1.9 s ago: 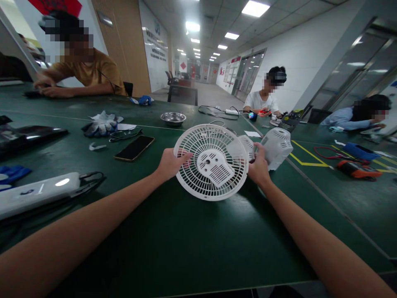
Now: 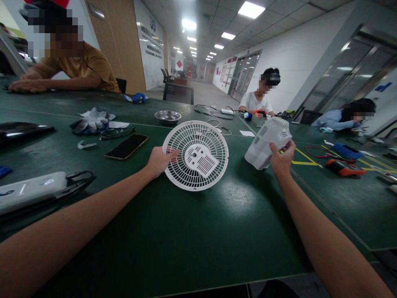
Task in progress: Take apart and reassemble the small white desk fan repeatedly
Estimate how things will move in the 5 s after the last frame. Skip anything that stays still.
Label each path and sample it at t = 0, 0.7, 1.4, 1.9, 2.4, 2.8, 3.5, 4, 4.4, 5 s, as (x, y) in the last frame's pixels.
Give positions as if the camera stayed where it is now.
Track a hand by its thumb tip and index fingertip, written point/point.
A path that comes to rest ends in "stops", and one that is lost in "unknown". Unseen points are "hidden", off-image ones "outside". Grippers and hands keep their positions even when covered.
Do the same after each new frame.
white round fan grille with motor: (195, 156) (197, 155) (201, 156) (198, 176) (193, 178) (193, 179) (190, 189) (190, 191) (194, 181) (198, 179)
white vented motor cover with QR label: hidden (244, 138) (220, 150) (220, 150) (220, 150) (223, 148) (205, 164) (205, 164) (206, 161) (205, 166)
left hand: (180, 152)/(179, 152) (181, 152)/(179, 151) (179, 147)/(177, 147) (175, 140)/(184, 153) (185, 154)/(183, 153) (184, 153)/(183, 154) (197, 175)/(200, 159) (196, 179)/(202, 160) (195, 168)/(203, 149) (199, 185)/(206, 145)
right hand: (270, 143)/(285, 138) (244, 152)/(258, 141) (226, 159)/(214, 158) (215, 173)/(221, 155) (223, 163)/(230, 144) (238, 150)/(228, 149) (212, 179)/(216, 146) (210, 181)/(214, 147) (207, 181)/(217, 143) (212, 182)/(212, 150)

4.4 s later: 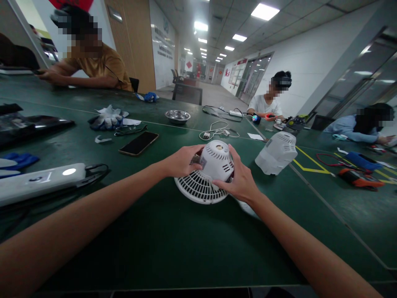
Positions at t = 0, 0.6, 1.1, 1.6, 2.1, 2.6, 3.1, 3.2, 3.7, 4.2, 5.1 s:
white round fan grille with motor: (202, 180) (207, 178) (208, 177) (210, 172) (213, 161) (212, 166) stops
stack of white motor covers: (276, 153) (276, 153) (276, 153) (276, 153) (276, 153) (276, 153) (278, 151) (281, 148) (265, 144) (281, 147) (282, 147)
white vented motor cover with QR label: (216, 161) (215, 166) (217, 165) (223, 155) (222, 162) (249, 157) (249, 158) (249, 158) hidden hidden hidden
left hand: (204, 168)/(212, 149) (208, 184)/(216, 146) (213, 184)/(216, 146) (191, 144)/(194, 147) (197, 150)/(194, 149) (197, 153)/(194, 153) stops
right hand: (215, 181)/(227, 145) (221, 183)/(221, 152) (214, 183)/(222, 150) (223, 171)/(235, 146) (231, 160)/(218, 166) (243, 164)/(250, 150) (267, 158)/(287, 154) (271, 154)/(291, 152) (257, 151)/(275, 144) (282, 148)/(298, 143) (281, 149)/(300, 141)

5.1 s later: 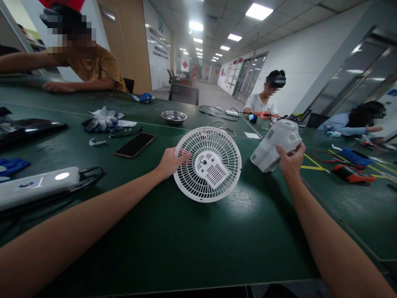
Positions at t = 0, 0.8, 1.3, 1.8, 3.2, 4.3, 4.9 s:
white round fan grille with motor: (207, 165) (208, 164) (207, 160) (210, 158) (200, 176) (199, 184) (197, 187)
stack of white motor covers: (277, 145) (269, 150) stops
white vented motor cover with QR label: hidden (266, 135) (235, 158) (228, 155) (219, 153) (214, 161) (212, 162)
left hand: (192, 154)/(189, 154) (191, 154)/(189, 154) (189, 149)/(187, 150) (184, 145)/(183, 144) (191, 148)/(198, 149) (206, 176)/(203, 158) (202, 175)/(205, 159)
right hand: (277, 147)/(295, 139) (260, 149)/(278, 139) (232, 158)/(243, 149) (231, 160)/(221, 156) (223, 167)/(235, 141) (218, 176)/(225, 145) (215, 176)/(220, 149)

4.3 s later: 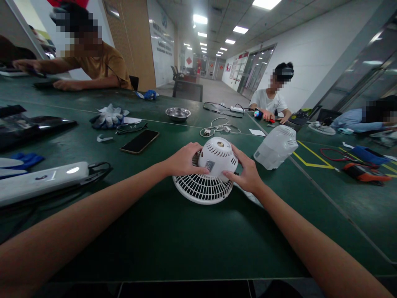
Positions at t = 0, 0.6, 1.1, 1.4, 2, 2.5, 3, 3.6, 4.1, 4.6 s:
white round fan grille with motor: (203, 180) (201, 183) (201, 184) (200, 184) (200, 183) (205, 176) (205, 175) (209, 166) (214, 158) (211, 162)
white vented motor cover with QR label: (218, 157) (215, 158) (216, 160) (215, 160) (214, 159) (216, 160) (214, 160) (223, 149) (223, 157) (250, 152)
left hand: (210, 172)/(207, 154) (206, 171)/(209, 155) (206, 173)/(212, 152) (206, 173)/(211, 154) (204, 173)/(210, 153) (211, 184)/(214, 134) (208, 186)/(213, 137) (189, 141)/(192, 138) (196, 145)/(194, 146) (195, 149)/(193, 149)
right hand: (222, 172)/(229, 141) (219, 172)/(224, 145) (219, 176)/(224, 145) (219, 174)/(223, 147) (216, 173)/(223, 143) (221, 180)/(224, 147) (220, 181)/(221, 149) (225, 166)/(237, 139) (231, 156)/(222, 155) (248, 156)/(255, 143)

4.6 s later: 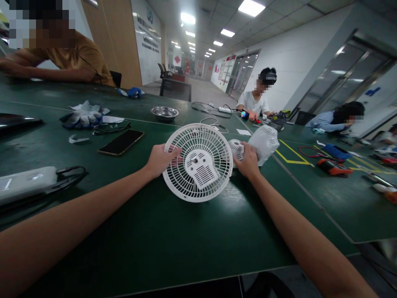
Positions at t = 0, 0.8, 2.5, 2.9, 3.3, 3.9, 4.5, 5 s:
white round fan grille with motor: (198, 162) (197, 162) (197, 161) (196, 155) (198, 164) (188, 172) (188, 173) (185, 179)
stack of white motor covers: (264, 144) hidden (254, 144) stops
white vented motor cover: hidden hidden (220, 154) (214, 146) (215, 146) (216, 147) (214, 144) (201, 156)
left hand: (182, 149)/(180, 150) (182, 150)/(180, 150) (179, 145)/(179, 152) (166, 135)/(173, 146) (163, 133)/(179, 150) (178, 148)/(178, 153) (177, 146)/(176, 152) (193, 168)/(198, 149)

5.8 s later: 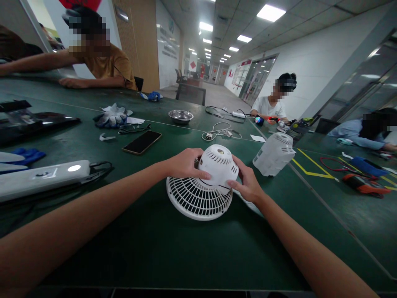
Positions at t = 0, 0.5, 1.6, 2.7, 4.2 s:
white round fan grille with motor: (199, 191) (200, 193) (200, 196) (206, 180) (211, 170)
white vented motor cover: (219, 167) (220, 168) (220, 170) (219, 166) (224, 154)
left hand: (208, 176)/(211, 161) (210, 176)/(213, 163) (209, 183)/(214, 163) (210, 176)/(216, 142) (204, 155)/(201, 139)
right hand: (226, 180)/(227, 152) (227, 180)/(227, 154) (221, 183)/(225, 161) (216, 183)/(229, 149) (223, 174)/(236, 145)

